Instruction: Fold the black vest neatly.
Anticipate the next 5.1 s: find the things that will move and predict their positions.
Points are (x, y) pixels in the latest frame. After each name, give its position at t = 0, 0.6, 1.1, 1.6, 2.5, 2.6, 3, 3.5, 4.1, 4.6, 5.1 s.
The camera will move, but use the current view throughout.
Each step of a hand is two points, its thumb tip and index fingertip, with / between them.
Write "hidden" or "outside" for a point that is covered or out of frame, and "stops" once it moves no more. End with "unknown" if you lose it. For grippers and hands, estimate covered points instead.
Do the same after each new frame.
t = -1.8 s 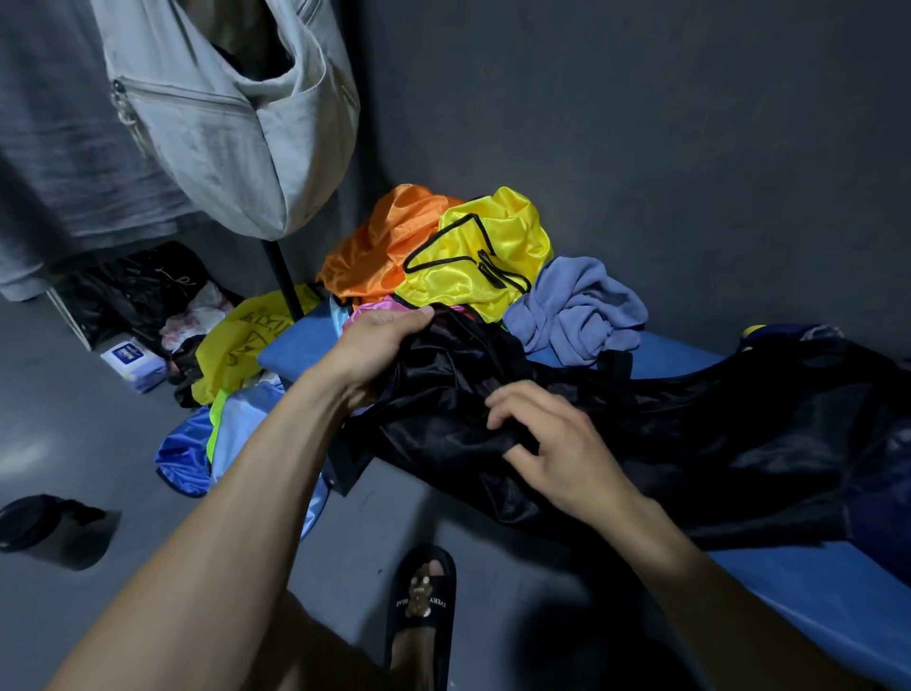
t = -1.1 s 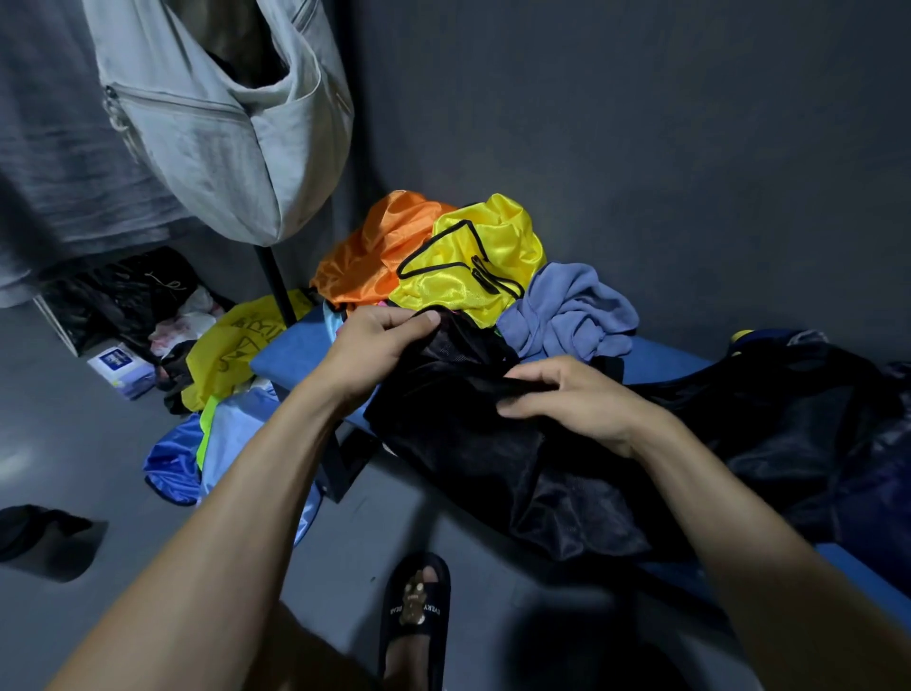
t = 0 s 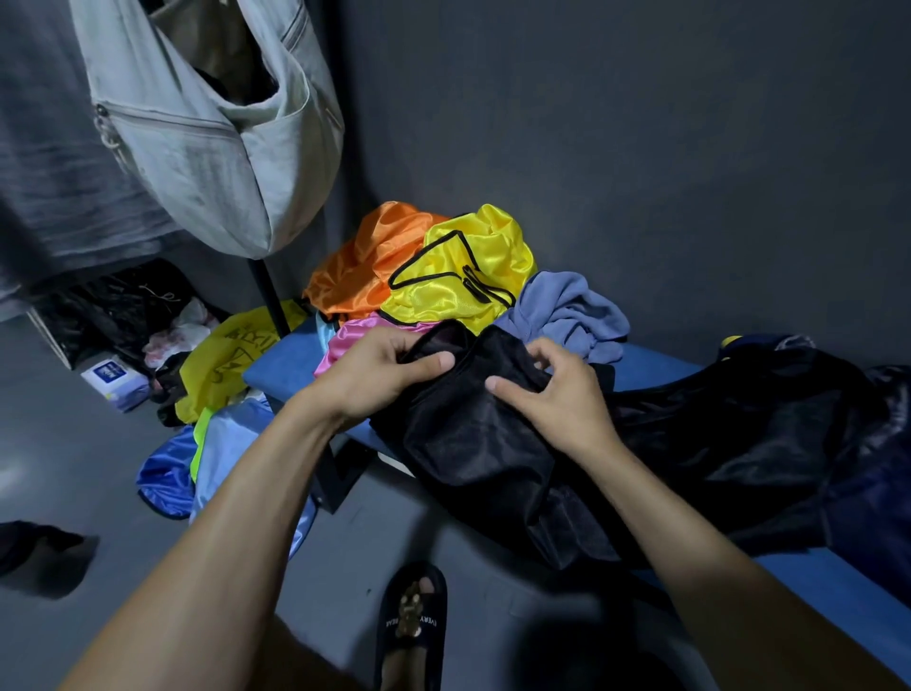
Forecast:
black satin vest: (569, 467) (572, 462) (587, 460) (569, 464) (579, 460) (580, 461) (569, 462) (618, 450) (629, 454) (639, 454) (560, 482)
left hand: (450, 362)/(455, 374) (446, 343)/(454, 363) (443, 342)/(441, 369) (449, 345)/(456, 362) (457, 361)/(448, 377) (455, 359)/(450, 372) (461, 369)/(458, 381) (464, 346)/(446, 384) (448, 336)/(464, 327) (468, 372)/(477, 359) (452, 339)/(449, 339)
right hand: (488, 381)/(514, 376) (494, 351)/(506, 320) (496, 365)/(478, 369) (472, 352)/(476, 357) (472, 364)/(477, 370) (478, 361)/(483, 368) (488, 355)/(496, 360) (483, 346)/(484, 336) (458, 437)/(456, 442) (489, 382)/(484, 386) (488, 370)/(487, 363)

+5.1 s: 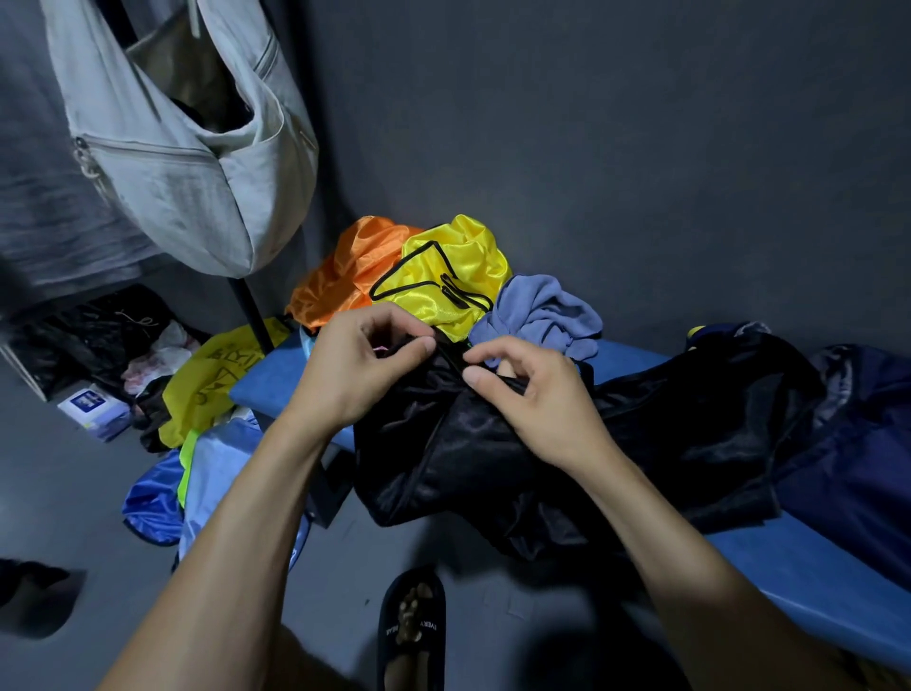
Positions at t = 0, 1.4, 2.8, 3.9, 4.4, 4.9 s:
left hand: (433, 343)/(429, 343) (396, 325)/(403, 320) (417, 347)/(443, 357) (465, 371)/(461, 379) (441, 350)/(458, 341) (453, 360)/(460, 332)
right hand: (468, 370)/(467, 364) (476, 387)/(487, 389) (450, 361)/(439, 333) (483, 365)/(483, 355) (470, 353)/(469, 355) (464, 355)/(464, 360)

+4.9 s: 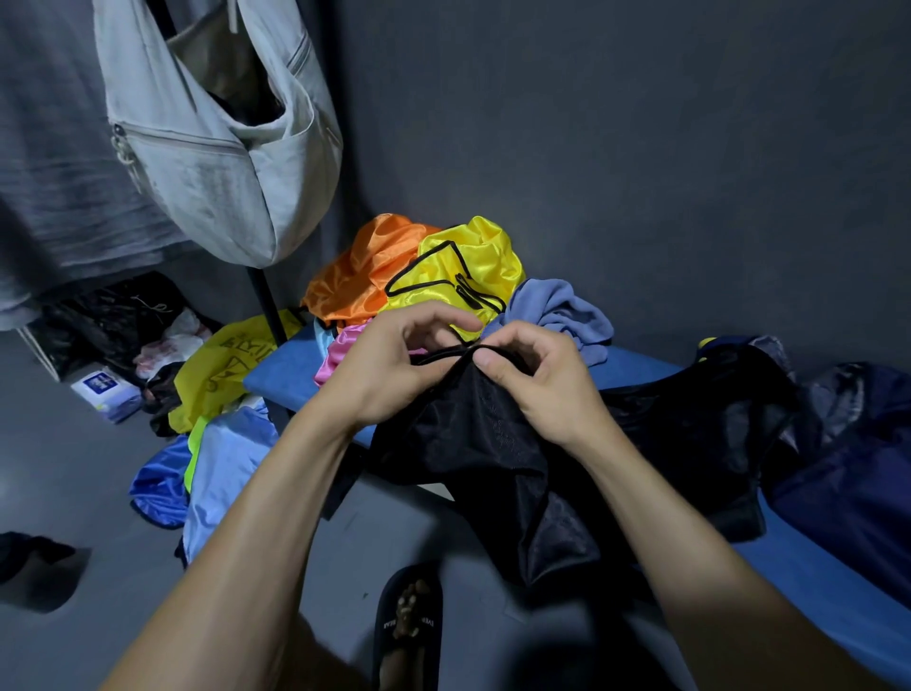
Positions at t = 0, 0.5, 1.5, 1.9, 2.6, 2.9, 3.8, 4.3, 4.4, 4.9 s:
black satin vest: (548, 463) (528, 465) (581, 423) (698, 283) outside outside (804, 384) (701, 221) (697, 225) (566, 294)
left hand: (469, 358)/(477, 330) (468, 347)/(472, 334) (421, 280)/(421, 266) outside unknown
right hand: (480, 354)/(480, 358) (476, 347)/(482, 343) (609, 269)/(620, 280) outside unknown

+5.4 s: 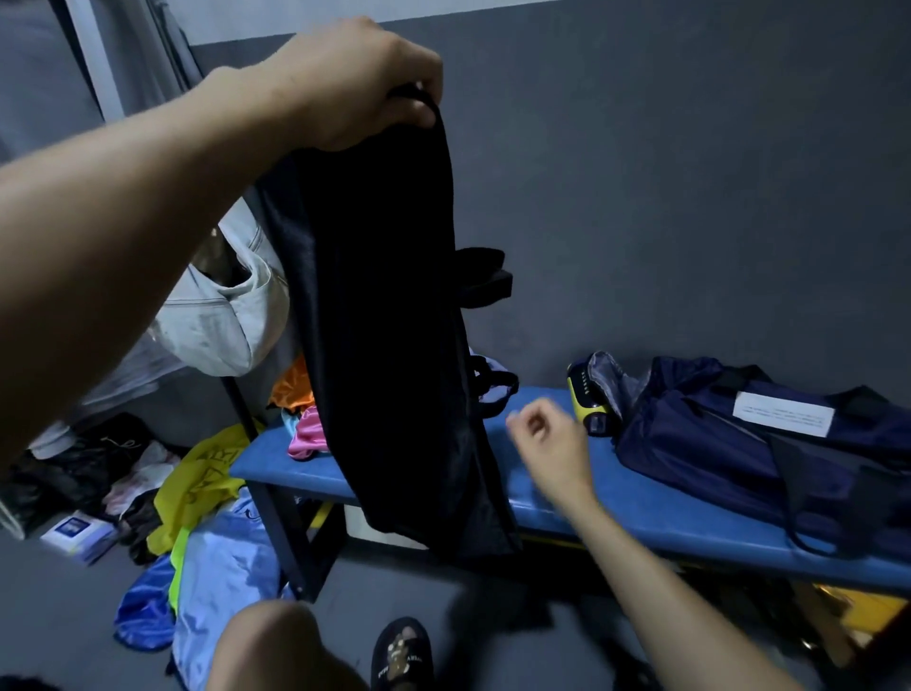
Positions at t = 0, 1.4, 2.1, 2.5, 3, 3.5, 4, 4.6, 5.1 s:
black satin vest: (387, 335) (395, 337) (375, 353) (370, 354) (414, 383) (458, 429) (457, 452) (445, 410) (462, 416)
left hand: (431, 108)/(430, 93) (436, 113)/(434, 99) (432, 96)/(430, 92) (405, 75)/(405, 70) (345, 154)/(338, 147) (346, 294)/(341, 292) (352, 340)/(343, 342) (430, 277)/(415, 292) (489, 312)/(477, 325)
right hand: (512, 416)/(526, 431) (484, 497)/(500, 490) (455, 475)/(450, 476) (448, 503)/(467, 514) (575, 502)/(578, 511) (635, 459)/(628, 478) (613, 428)/(617, 429) (552, 365)/(531, 354) (502, 360)/(493, 331)

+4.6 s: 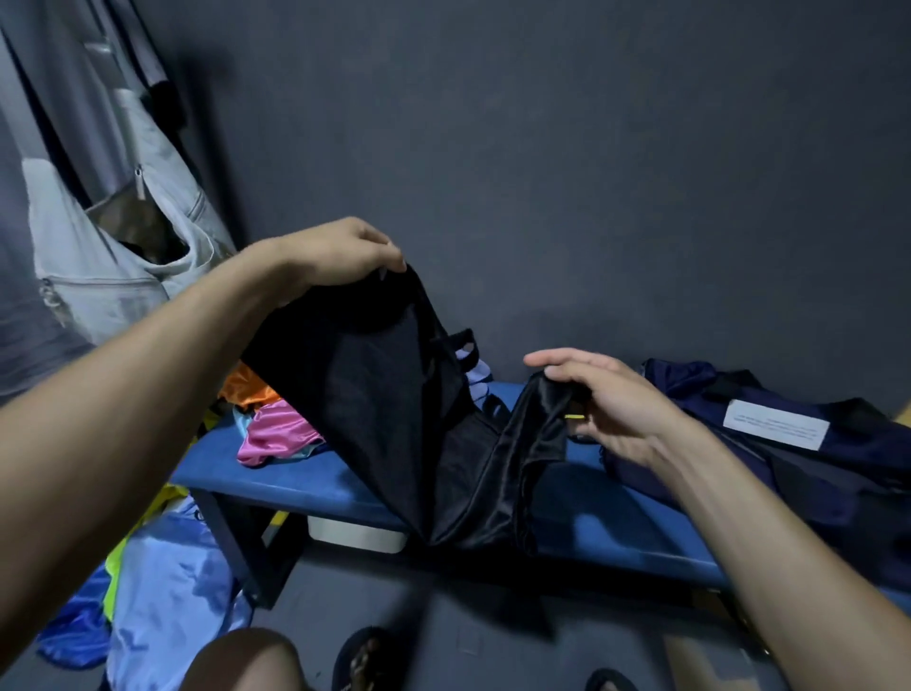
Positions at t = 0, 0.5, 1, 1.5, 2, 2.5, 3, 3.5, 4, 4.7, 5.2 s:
black satin vest: (420, 427) (441, 445) (446, 436) (491, 456) (506, 463) (508, 477) (511, 467) (474, 459) (477, 443) (481, 439) (486, 450)
left hand: (407, 265)/(388, 283) (479, 316)/(464, 331) (478, 323)/(472, 335) (430, 253)/(424, 262) (472, 365)/(467, 353) (487, 369)/(475, 373) (490, 372)/(477, 361) (473, 359)/(478, 343) (458, 359)/(465, 340) (436, 514)/(407, 517) (422, 520)/(406, 531)
right hand: (548, 377)/(524, 364) (493, 375)/(483, 339) (477, 351)/(500, 328) (497, 327)/(489, 330) (515, 332)/(504, 346) (526, 352)/(501, 343) (535, 360)/(534, 358) (519, 370)/(505, 366) (509, 373)/(517, 365) (538, 483)/(560, 498) (551, 494)/(576, 511)

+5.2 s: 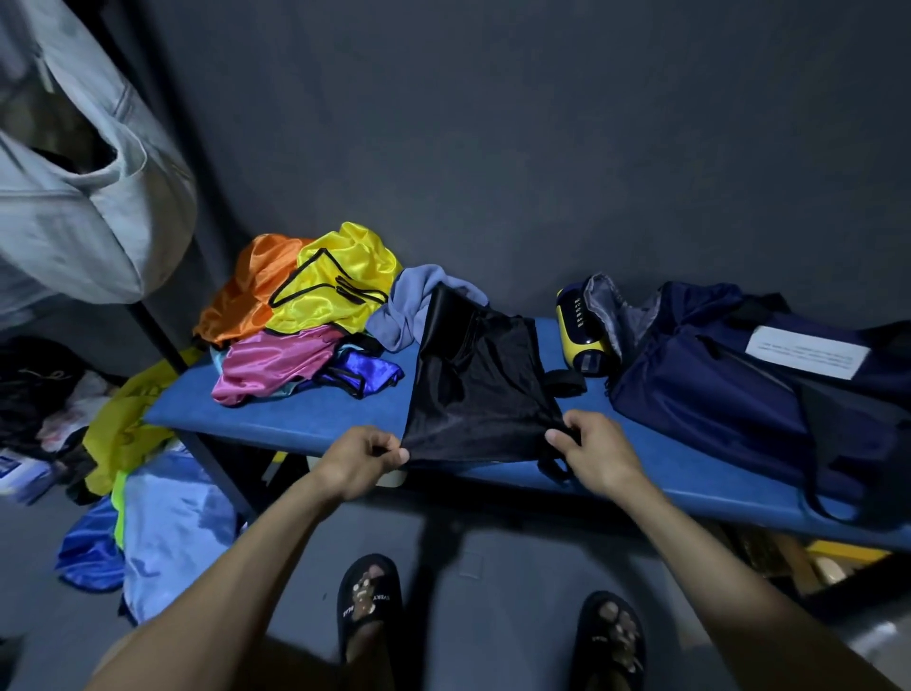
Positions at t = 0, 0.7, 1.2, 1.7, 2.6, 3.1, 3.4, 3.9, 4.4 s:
black satin vest: (478, 385) (476, 374) (481, 371) (477, 398) (477, 400) (484, 389) (485, 395) stops
left hand: (408, 459)/(391, 470) (464, 436)/(453, 394) (419, 450)/(452, 421) (422, 421)/(431, 426) (429, 422)/(439, 415) (439, 373)/(434, 386) (431, 377)/(409, 395) (467, 399)/(470, 369) (459, 400)/(462, 369)
right hand: (549, 430)/(575, 447) (480, 430)/(492, 390) (502, 445)/(506, 389) (586, 496)/(559, 395) (549, 423)/(555, 434) (516, 378)/(563, 393) (541, 384)/(563, 403) (493, 373)/(488, 372) (543, 359)/(557, 376)

